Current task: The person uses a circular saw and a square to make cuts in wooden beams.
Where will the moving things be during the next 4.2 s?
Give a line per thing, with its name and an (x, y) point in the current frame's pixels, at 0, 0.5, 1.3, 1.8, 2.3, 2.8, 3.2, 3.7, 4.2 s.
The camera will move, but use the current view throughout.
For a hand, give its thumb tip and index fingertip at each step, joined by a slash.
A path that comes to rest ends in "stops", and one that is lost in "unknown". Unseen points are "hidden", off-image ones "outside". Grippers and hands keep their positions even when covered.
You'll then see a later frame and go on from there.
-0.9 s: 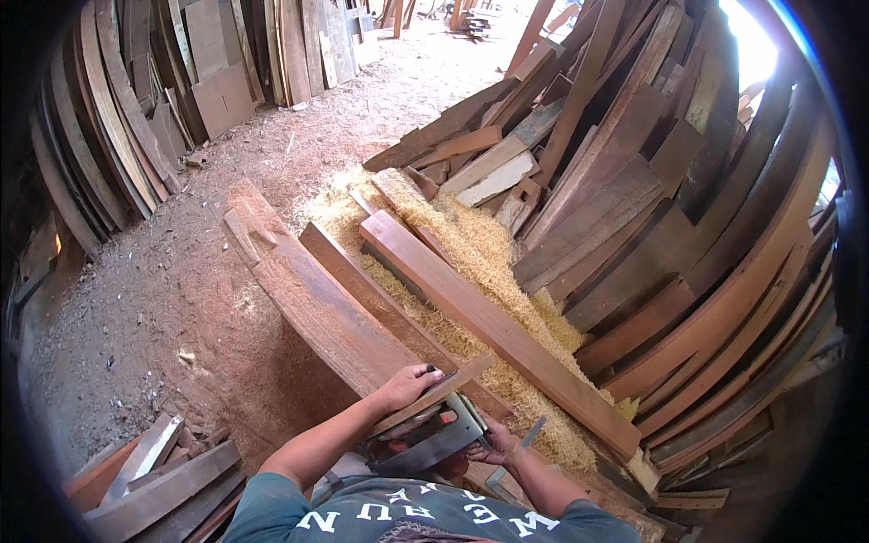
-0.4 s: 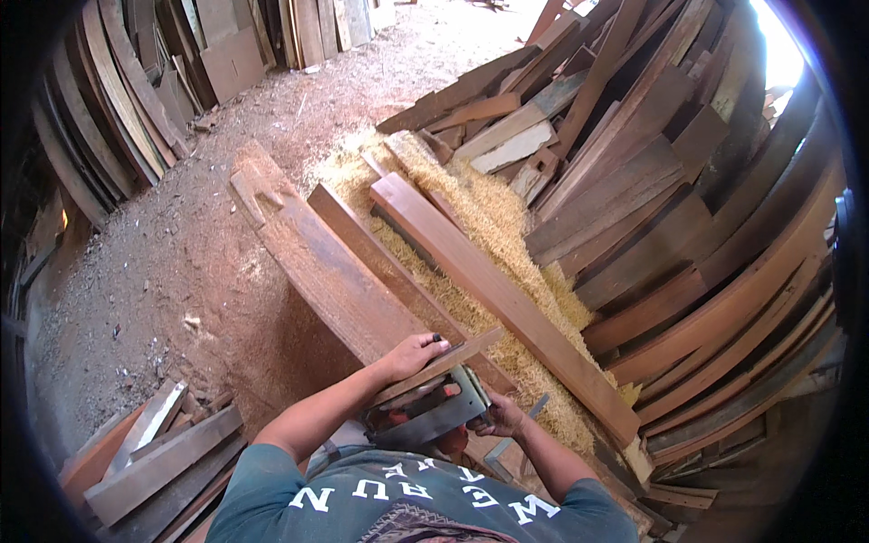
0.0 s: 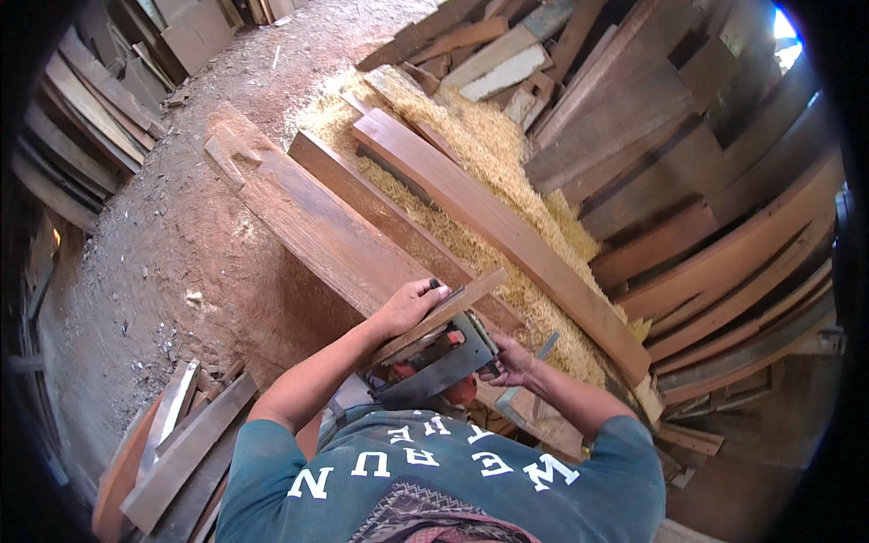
circular saw with wooden fence: (434, 353) (432, 332) (462, 321) (432, 316) (391, 302) (425, 313) (416, 304) (399, 289) (465, 340)
metal try square: (531, 369) (531, 369) (531, 369) (531, 369) (531, 369) (531, 369) (527, 377) (532, 383) (561, 466)
left hand: (445, 291)/(448, 300) (415, 257)/(422, 268) (410, 283)/(414, 290) (391, 286)/(410, 296) (344, 272)/(350, 278) (386, 286)/(376, 297) (374, 280)/(364, 282) (356, 290)/(341, 287) (443, 351)/(415, 316)
right hand: (486, 337)/(490, 356) (503, 311)/(496, 325) (499, 330)/(491, 339) (471, 326)/(461, 331) (436, 309)/(422, 309) (464, 355)/(467, 348) (501, 412)/(507, 401) (505, 413)/(507, 405) (513, 471)/(526, 469)

